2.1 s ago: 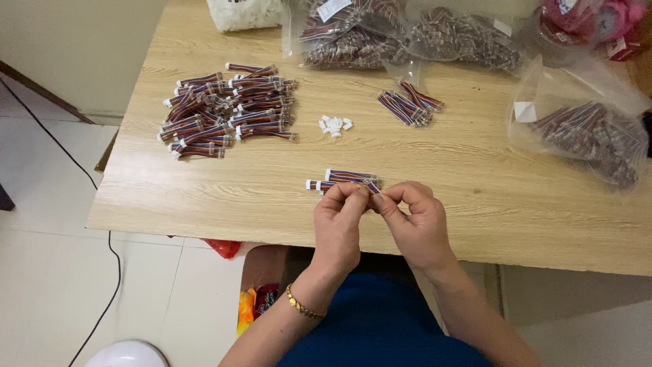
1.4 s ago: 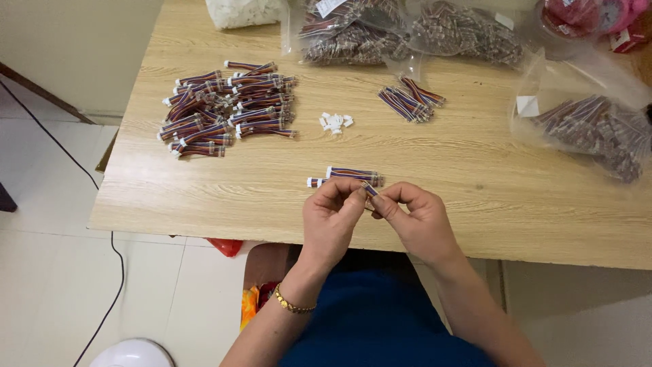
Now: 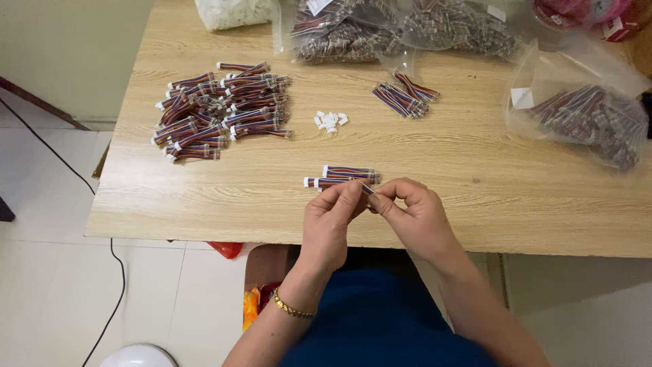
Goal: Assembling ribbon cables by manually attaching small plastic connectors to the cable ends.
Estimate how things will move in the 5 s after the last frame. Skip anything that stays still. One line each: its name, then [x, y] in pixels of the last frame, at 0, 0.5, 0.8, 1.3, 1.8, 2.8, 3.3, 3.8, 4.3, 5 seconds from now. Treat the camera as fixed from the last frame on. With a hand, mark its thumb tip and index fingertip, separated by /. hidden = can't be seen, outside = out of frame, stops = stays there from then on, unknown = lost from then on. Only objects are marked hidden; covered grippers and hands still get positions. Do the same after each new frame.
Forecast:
multicolored ribbon cable: [371, 193] [370, 196] [368, 192] [374, 190] [371, 191] [356, 183] [365, 161] [365, 153] [367, 159] [362, 187]
left hand: [357, 185]/[366, 184] [360, 187]/[364, 190] [355, 186]/[370, 189] [362, 190]/[366, 189] [355, 187]/[365, 189] [349, 176]/[355, 176] [333, 128]/[335, 126] [331, 129]/[333, 132] [328, 130]/[332, 127] [340, 186]/[342, 173]
right hand: [371, 196]/[371, 201] [366, 201]/[364, 205] [365, 197]/[363, 201] [370, 193]/[368, 201] [368, 196]/[367, 201] [353, 184]/[352, 188] [365, 159]/[363, 167] [365, 153]/[363, 159] [367, 160]/[366, 167] [361, 188]/[360, 195]

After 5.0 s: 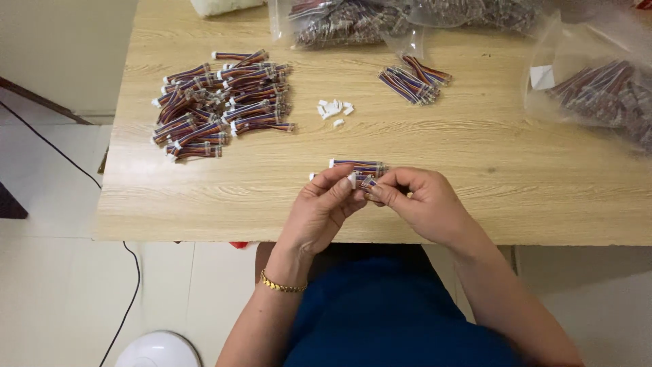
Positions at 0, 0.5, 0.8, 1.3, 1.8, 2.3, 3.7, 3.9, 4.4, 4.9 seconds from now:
small white plastic connector: [352, 179] [354, 191] stops
right hand: [372, 188]/[371, 195] [371, 197]/[371, 204] [371, 199]/[372, 205] [373, 198]/[373, 207] [370, 201]/[371, 207] [370, 200]/[370, 207] [370, 200]/[372, 205] [372, 199]/[371, 205] stops

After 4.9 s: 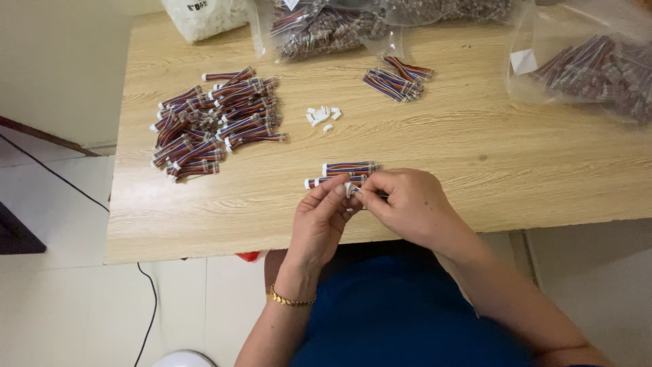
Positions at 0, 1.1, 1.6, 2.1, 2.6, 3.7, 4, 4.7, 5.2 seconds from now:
right hand: [363, 194]/[371, 200] [362, 196]/[365, 202] [365, 191]/[369, 195] [361, 191]/[364, 193] [364, 188]/[368, 192] [363, 188]/[362, 192] [361, 183]/[363, 189] [364, 185]/[369, 191] [365, 181]/[370, 187]

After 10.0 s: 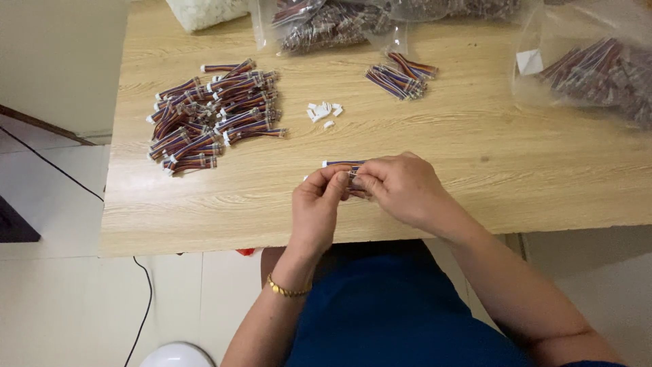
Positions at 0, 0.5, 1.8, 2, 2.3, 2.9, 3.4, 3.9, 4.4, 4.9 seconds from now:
multicolored ribbon cable: [358, 177] [364, 156] [368, 166] [369, 167] [359, 174] [357, 176] stops
small white plastic connector: [346, 176] [340, 149] [341, 162] [344, 165] [341, 177] stops
left hand: [344, 173]/[347, 168] [353, 174]/[355, 167] [351, 173]/[350, 169] [352, 180]/[349, 171] [337, 171]/[342, 164] [330, 170]/[341, 166] [333, 170]/[344, 167] [335, 172]/[345, 168] stops
right hand: [360, 175]/[363, 180] [376, 164]/[373, 169] [353, 175]/[353, 174] [358, 173]/[361, 178] [357, 184]/[360, 189] [356, 189]/[361, 196] [357, 187]/[364, 193] [361, 186]/[366, 190] stops

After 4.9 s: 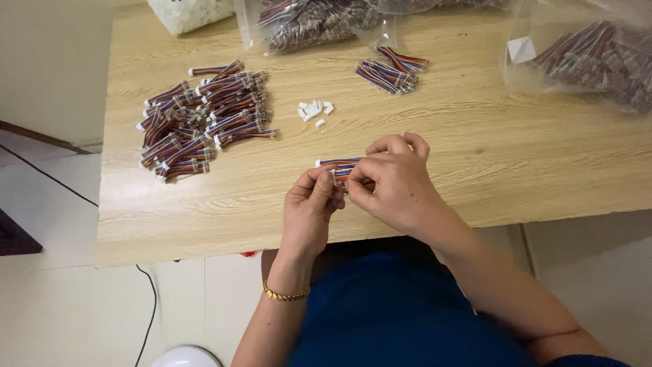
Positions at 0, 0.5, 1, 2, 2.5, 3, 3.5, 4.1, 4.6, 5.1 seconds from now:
small white plastic connector: [332, 176] [339, 173] [339, 168] [308, 179] [311, 177] hidden hidden hidden hidden hidden
multicolored ribbon cable: hidden hidden hidden [392, 58] [392, 58] [386, 67] [398, 59] [381, 77] [360, 131] [365, 149]
left hand: [329, 173]/[337, 168] [334, 171]/[340, 166] [335, 167]/[340, 162] [304, 173]/[304, 168] [304, 171]/[304, 164] [308, 167]/[311, 162] [306, 163]/[305, 154] [332, 130]/[322, 106] [358, 143]/[363, 139] [365, 160]/[372, 161]
right hand: [351, 182]/[358, 187] [357, 178]/[365, 183] [355, 171]/[362, 177] [406, 104]/[403, 96] [408, 66]/[412, 66] [397, 82]/[398, 83] [412, 56]/[411, 57] [403, 70]/[408, 53] [367, 131]/[367, 101] [369, 138]/[368, 127]

